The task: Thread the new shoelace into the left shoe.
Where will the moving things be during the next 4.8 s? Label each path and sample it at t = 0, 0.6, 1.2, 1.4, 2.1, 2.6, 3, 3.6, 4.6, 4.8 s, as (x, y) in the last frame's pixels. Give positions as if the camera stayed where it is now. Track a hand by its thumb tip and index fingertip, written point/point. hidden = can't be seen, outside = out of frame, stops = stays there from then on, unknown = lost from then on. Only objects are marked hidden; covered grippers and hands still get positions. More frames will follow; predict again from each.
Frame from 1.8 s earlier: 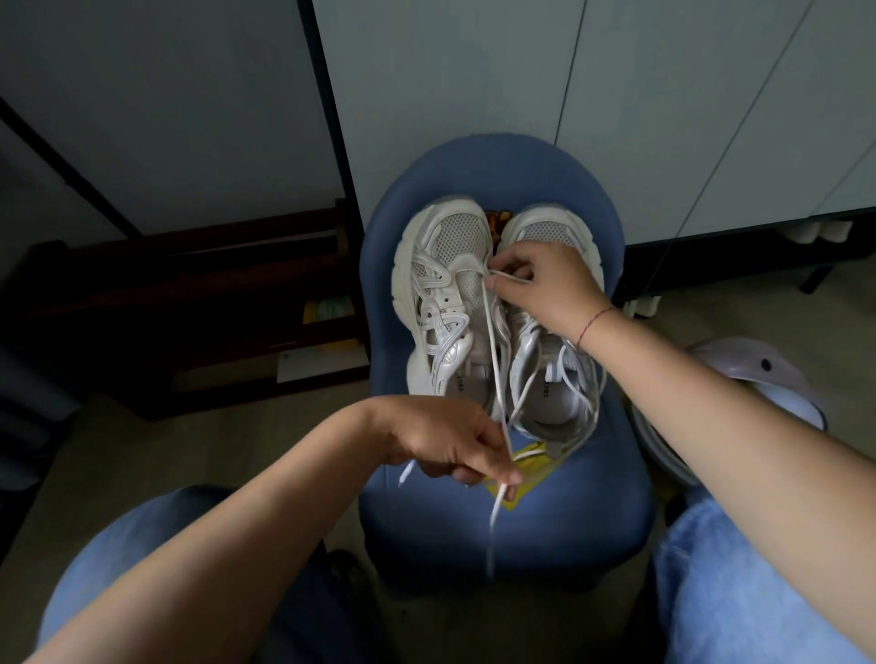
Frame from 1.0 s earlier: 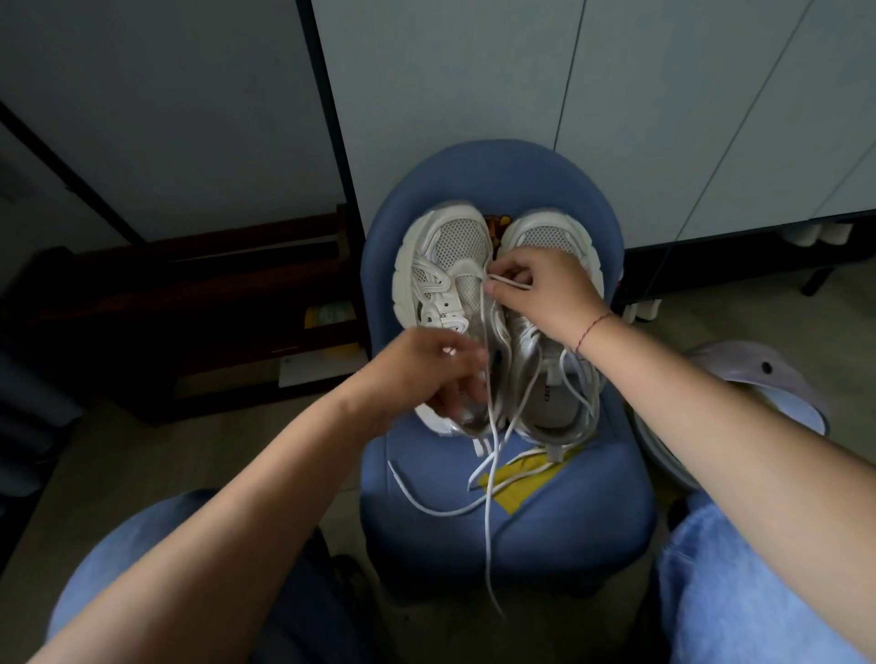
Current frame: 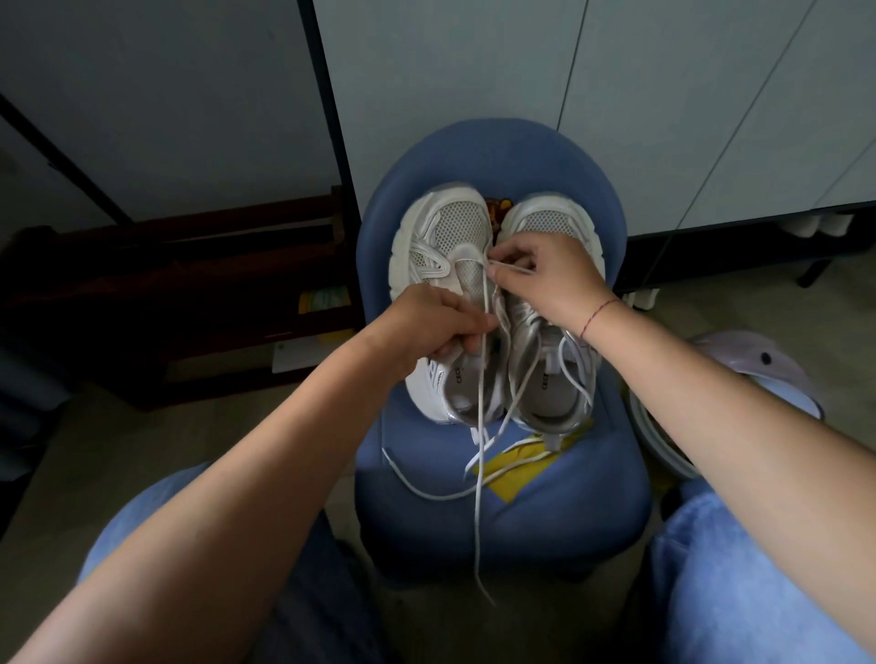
white shoelace: (485, 301) (488, 316) (478, 301) (543, 267) (514, 289) (512, 279) (515, 281) (508, 275) (471, 249) (475, 251)
left hand: (496, 319)/(484, 331) (499, 399)/(483, 410) (479, 305)/(461, 342) (507, 268)/(522, 291) (503, 296)/(524, 334) (490, 294)/(510, 328) (488, 293)/(507, 328) (479, 289)/(500, 320) (418, 257)/(417, 256) (420, 254)/(418, 255)
right hand: (488, 265)/(486, 255) (487, 265)/(485, 254) (496, 256)/(499, 237) (545, 221)/(518, 209) (505, 263)/(497, 281) (499, 281)/(481, 290) (550, 241)/(532, 257) (511, 272)/(493, 282) (459, 288)/(439, 277) (458, 288)/(438, 276)

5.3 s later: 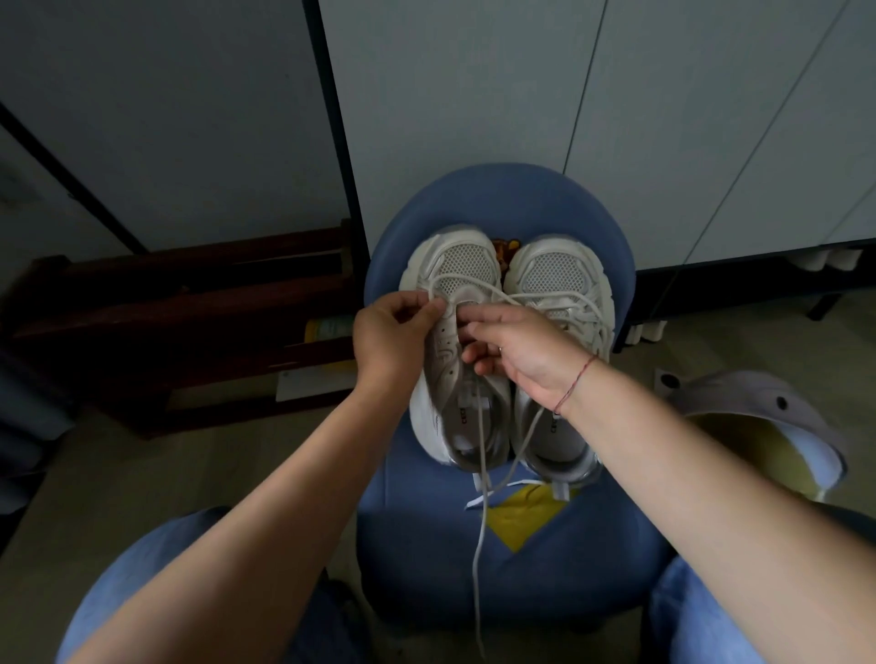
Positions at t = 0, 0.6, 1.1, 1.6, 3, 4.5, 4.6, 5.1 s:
white shoelace: (486, 288) (483, 291) (481, 291) (485, 293) (479, 323) (478, 350) (479, 349) (465, 331)
left hand: (438, 299)/(437, 304) (428, 288)/(441, 309) (480, 322)/(443, 310) (445, 344)/(436, 311) (432, 334)/(435, 307) (427, 318)/(441, 314) (427, 316)/(443, 319) (421, 311)/(441, 313)
right hand: (465, 330)/(447, 311) (465, 325)/(447, 320) (457, 319)/(445, 318) (447, 318)/(443, 317) (460, 365)/(454, 342) (477, 467)/(468, 452) (476, 419)/(468, 420) (452, 466)/(449, 485)

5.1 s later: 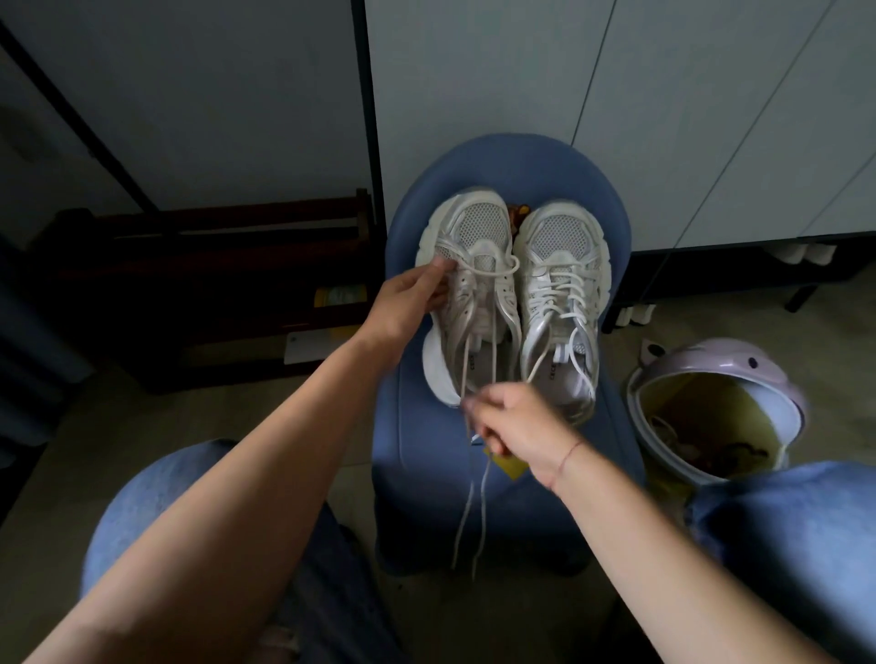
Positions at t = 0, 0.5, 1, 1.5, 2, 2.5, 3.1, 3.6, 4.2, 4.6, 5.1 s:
white shoelace: (482, 277) (485, 283) (488, 297) (495, 302) (483, 292) (477, 300) (493, 317) (510, 327) (504, 275) (512, 276) (548, 261)
left hand: (442, 261)/(458, 266) (440, 259)/(456, 265) (439, 257)/(456, 266) (440, 259)/(456, 266) (440, 259)/(456, 265) (443, 260)/(455, 265) (480, 351)/(479, 386) (508, 334)/(500, 351) (384, 236)/(399, 254) (433, 263)/(435, 271) (520, 299)/(536, 323)
right hand: (465, 397)/(463, 410) (471, 389)/(469, 409) (491, 377)/(487, 400) (484, 412)/(488, 433) (462, 372)/(459, 394) (468, 413)/(473, 424) (525, 409)/(519, 422) (547, 461)/(541, 472) (706, 380)/(690, 386) (660, 370)/(641, 376) (673, 239)/(665, 234)

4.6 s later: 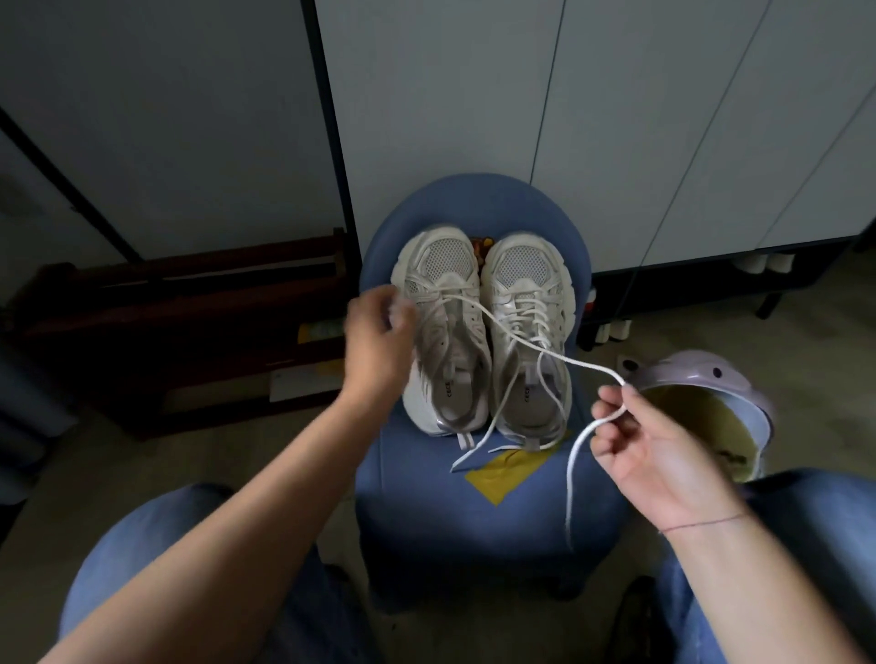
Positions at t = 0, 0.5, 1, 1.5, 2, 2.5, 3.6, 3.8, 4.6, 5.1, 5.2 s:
white shoelace: (476, 305) (508, 290) (486, 282) (479, 281) (466, 293) stops
left hand: (402, 298)/(404, 305) (484, 327)/(500, 349) (484, 276)/(493, 296) (480, 283)/(482, 292) (450, 312)/(472, 317) (453, 318)/(470, 310) (472, 315)/(482, 315) (467, 314)/(481, 314) (447, 439)/(450, 449) (459, 311)/(462, 319) (466, 305)/(476, 312)
right hand: (620, 387)/(602, 393) (620, 263)/(611, 260) (490, 284)/(487, 285) (483, 280)/(475, 278) (481, 293)/(478, 293) (483, 298)/(482, 298) (480, 298)/(474, 298) (464, 329)/(480, 309) (483, 319)/(487, 323) stops

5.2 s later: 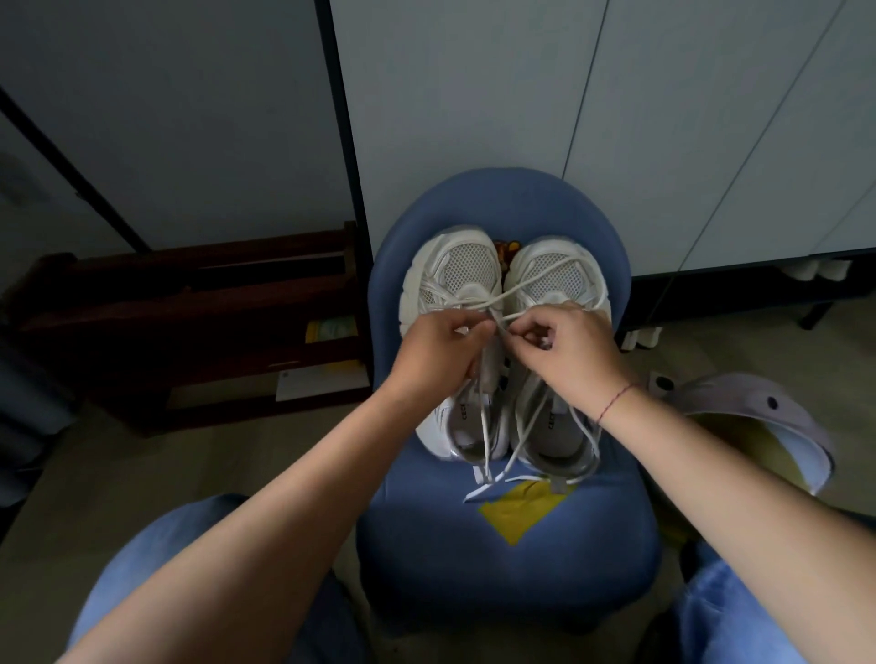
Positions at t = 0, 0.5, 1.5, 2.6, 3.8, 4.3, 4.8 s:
white shoelace: (490, 304) (495, 309) (493, 302) (495, 330) (468, 334) (465, 342) (453, 359)
left hand: (488, 321)/(498, 330) (497, 354)/(491, 371) (487, 319)/(488, 320) (486, 350)/(482, 359) (454, 346)/(427, 344) (453, 369)/(435, 365) (454, 353)/(454, 366)
right hand: (502, 334)/(505, 338) (504, 334)/(506, 335) (504, 335)/(505, 336) (506, 335)/(506, 335) (499, 338)/(504, 337) (489, 343)/(489, 334) (463, 364)/(451, 343)

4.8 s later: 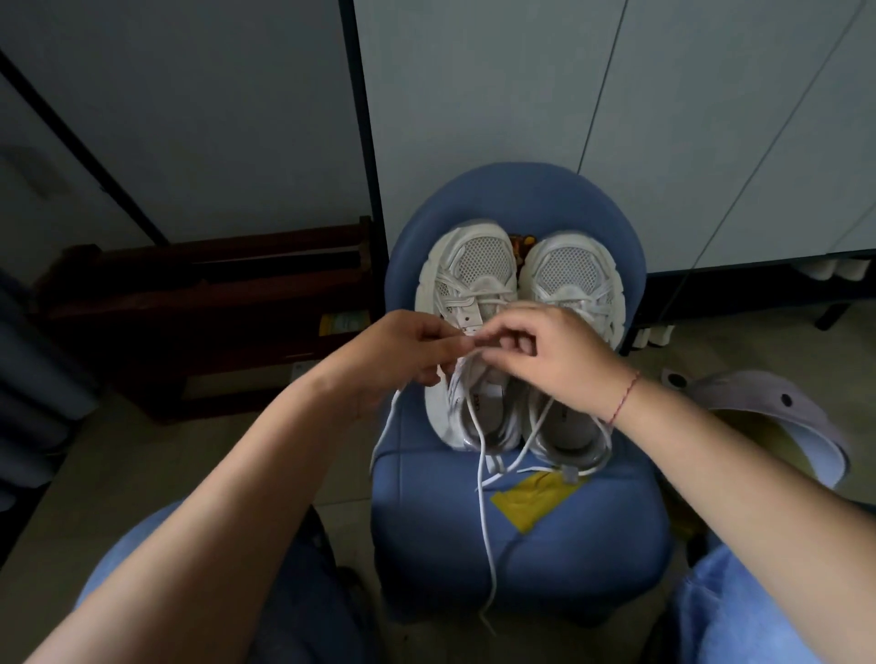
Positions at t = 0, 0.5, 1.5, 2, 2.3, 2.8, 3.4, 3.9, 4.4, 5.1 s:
white shoelace: (469, 349) (487, 335) (498, 274) (488, 273) (490, 275) (491, 275) (488, 277) (479, 280) (477, 303) (476, 304)
left hand: (471, 344)/(471, 356) (470, 340)/(476, 353) (426, 280)/(433, 282) (454, 306)/(451, 300) (455, 308)/(449, 301) (453, 309)/(446, 300) (491, 324)/(466, 315) (457, 321)/(456, 318) stops
right hand: (480, 354)/(468, 334) (517, 309)/(502, 273) (487, 325)/(475, 324) (490, 312)/(476, 312) (485, 325)/(475, 317) (482, 331)/(466, 317) (492, 336)/(464, 333) (465, 319)/(458, 326) (476, 489)/(474, 502) (465, 351)/(453, 365)

